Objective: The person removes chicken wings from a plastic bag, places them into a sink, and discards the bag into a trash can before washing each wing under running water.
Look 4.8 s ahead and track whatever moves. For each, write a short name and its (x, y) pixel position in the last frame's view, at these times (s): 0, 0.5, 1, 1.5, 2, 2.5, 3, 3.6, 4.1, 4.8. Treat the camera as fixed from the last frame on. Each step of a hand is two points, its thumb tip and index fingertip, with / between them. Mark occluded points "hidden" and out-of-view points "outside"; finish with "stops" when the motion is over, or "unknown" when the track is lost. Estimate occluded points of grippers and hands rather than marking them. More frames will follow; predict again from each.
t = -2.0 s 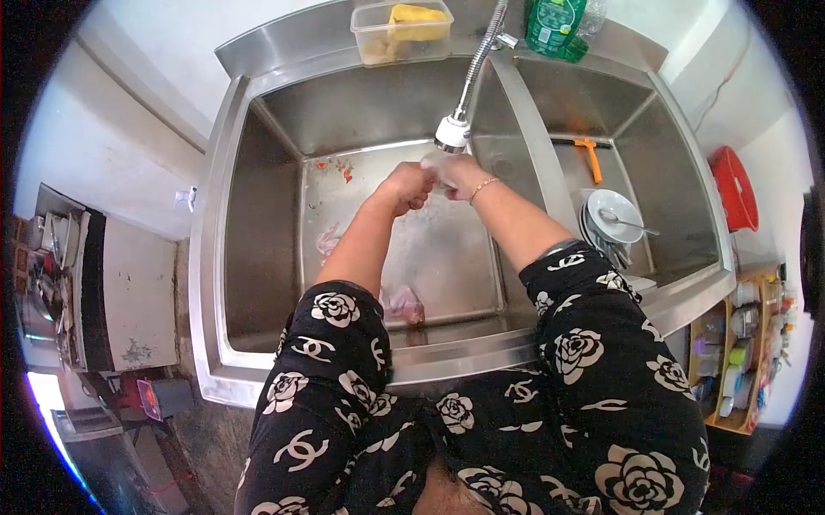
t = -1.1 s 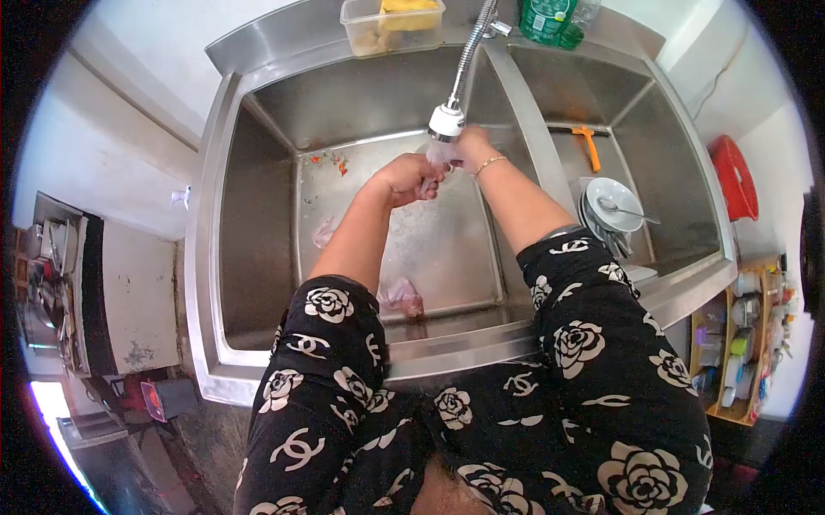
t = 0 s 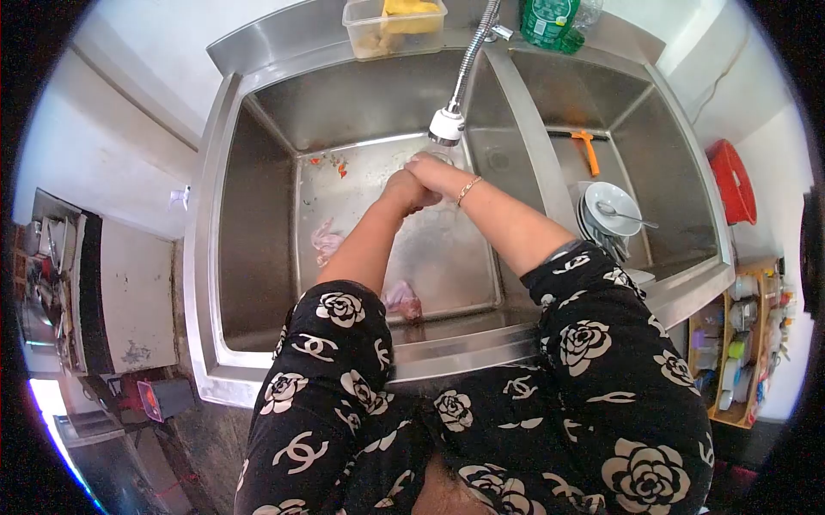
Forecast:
raw chicken wing: (429, 191) (437, 168) (441, 175) (432, 183) (397, 169) (386, 160) (377, 161) (390, 182) (410, 210) (405, 206)
left hand: (434, 200)/(425, 203) (448, 184)/(429, 186) (439, 167)/(434, 181) (428, 170)/(430, 179) (388, 150)/(380, 147) (368, 158)/(371, 153) (339, 152)/(340, 157) (380, 178)/(381, 183) (414, 182)/(419, 190) (417, 178)/(414, 181)
right hand: (405, 170)/(410, 174) (428, 144)/(430, 143) (433, 153)/(429, 156) (425, 148)/(429, 146) (406, 166)/(408, 173) (408, 165)/(413, 174) (414, 170)/(423, 166) (419, 168)/(427, 169) (416, 158)/(419, 162) (414, 170)/(416, 173)

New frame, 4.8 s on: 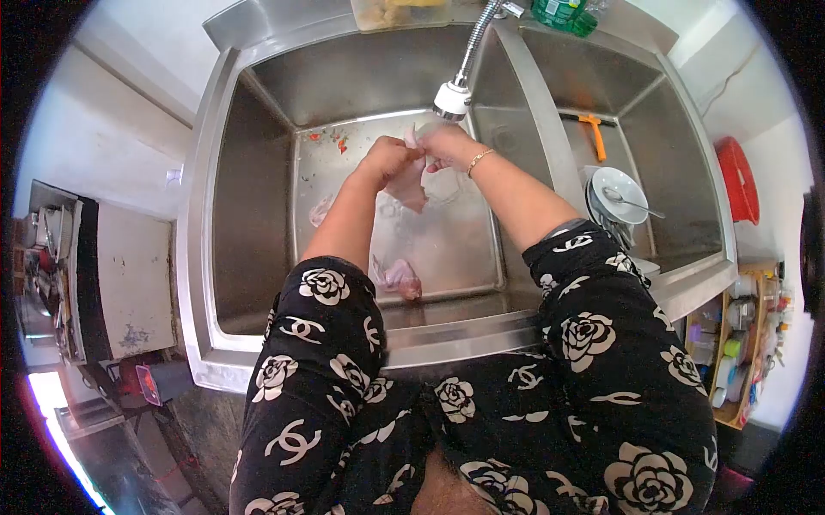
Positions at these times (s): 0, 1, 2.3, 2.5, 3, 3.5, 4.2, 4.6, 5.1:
raw chicken wing: (407, 182) (345, 176) (393, 256) stops
raw chicken wing: (401, 278) (401, 278) (408, 172) (398, 181) (410, 188) (416, 181) stops
left hand: (421, 154)/(417, 157) (347, 130)/(339, 133) (398, 154)/(387, 173) (409, 148)/(418, 163) (418, 133)/(436, 170) (430, 144)/(443, 162) (450, 133)/(454, 160) (445, 165)/(449, 170) (439, 161)/(434, 165)
right hand: (417, 146)/(419, 148) (423, 212)/(423, 203) (413, 158)/(420, 162) (398, 165)/(407, 171) (414, 135)/(414, 156) (423, 133)/(423, 148) (434, 132)/(430, 142) (425, 128)/(433, 136) (426, 138)/(429, 145)

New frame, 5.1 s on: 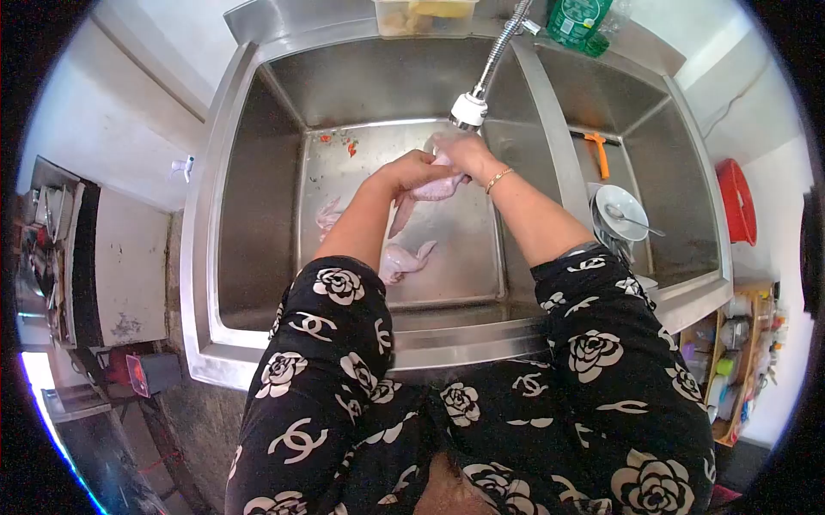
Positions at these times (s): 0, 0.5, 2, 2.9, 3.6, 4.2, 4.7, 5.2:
raw chicken wing: (434, 185) (432, 172) (442, 153) (445, 184) (444, 183) (435, 185) (438, 184) (436, 199)
left hand: (452, 169)/(445, 174) (434, 155)/(433, 164) (419, 145)/(428, 177) (451, 159)/(452, 164) (444, 161)/(441, 165) (439, 152)/(438, 156) (434, 148)/(437, 155) (457, 175)/(454, 180)

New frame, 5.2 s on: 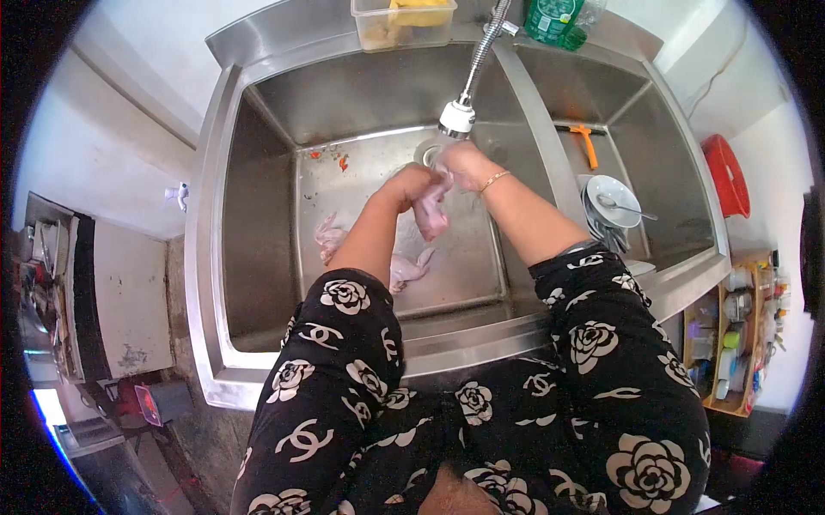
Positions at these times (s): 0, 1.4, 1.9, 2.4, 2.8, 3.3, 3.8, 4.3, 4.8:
raw chicken wing: (432, 206) (413, 188) (427, 179) (435, 166) (422, 182) (431, 183) (425, 178) (430, 186) (432, 183)
left hand: (450, 182)/(448, 186) (388, 148)/(387, 157) (414, 156)/(410, 160) (424, 151)/(427, 152) (425, 163)/(425, 177) (431, 149)/(427, 156) (429, 150)/(429, 159) (419, 152)/(419, 159) (427, 157)/(431, 162)
right hand: (439, 155)/(436, 159) (404, 170)/(406, 186) (417, 162)/(420, 174) (426, 163)/(435, 168) (415, 157)/(422, 164) (430, 149)/(427, 156) (430, 143)/(428, 151) (417, 153)/(416, 159) (427, 152)/(429, 157)

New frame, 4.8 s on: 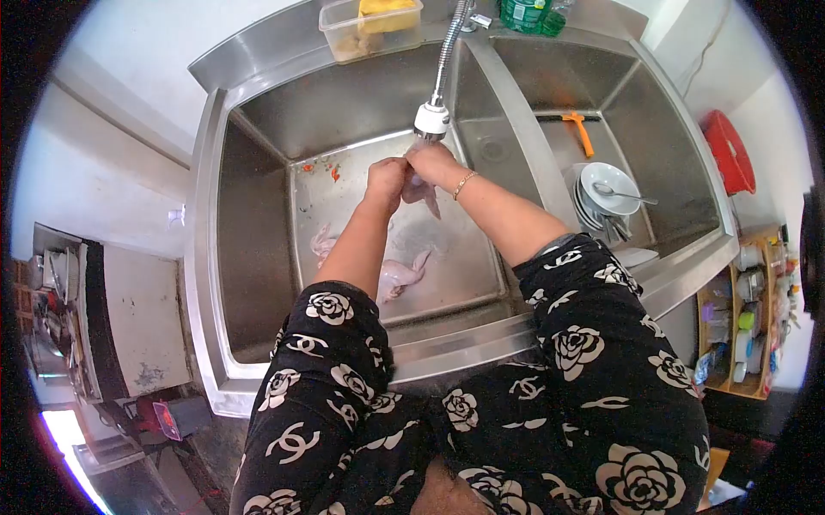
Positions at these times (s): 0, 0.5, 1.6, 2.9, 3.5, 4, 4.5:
raw chicken wing: (416, 187) (411, 192) (396, 164) (408, 194) (382, 208) (404, 201) (395, 202)
left hand: (409, 162)/(413, 166) (398, 161)/(399, 165) (371, 151)/(385, 167) (409, 170)/(424, 172) (396, 178)/(393, 182) (408, 165)/(412, 173) (394, 159)/(398, 173)
right hand: (409, 156)/(413, 161) (403, 154)/(406, 162) (392, 165)/(391, 168) (405, 156)/(421, 168) (419, 156)/(430, 158) (418, 171)/(421, 172) (405, 159)/(416, 172)

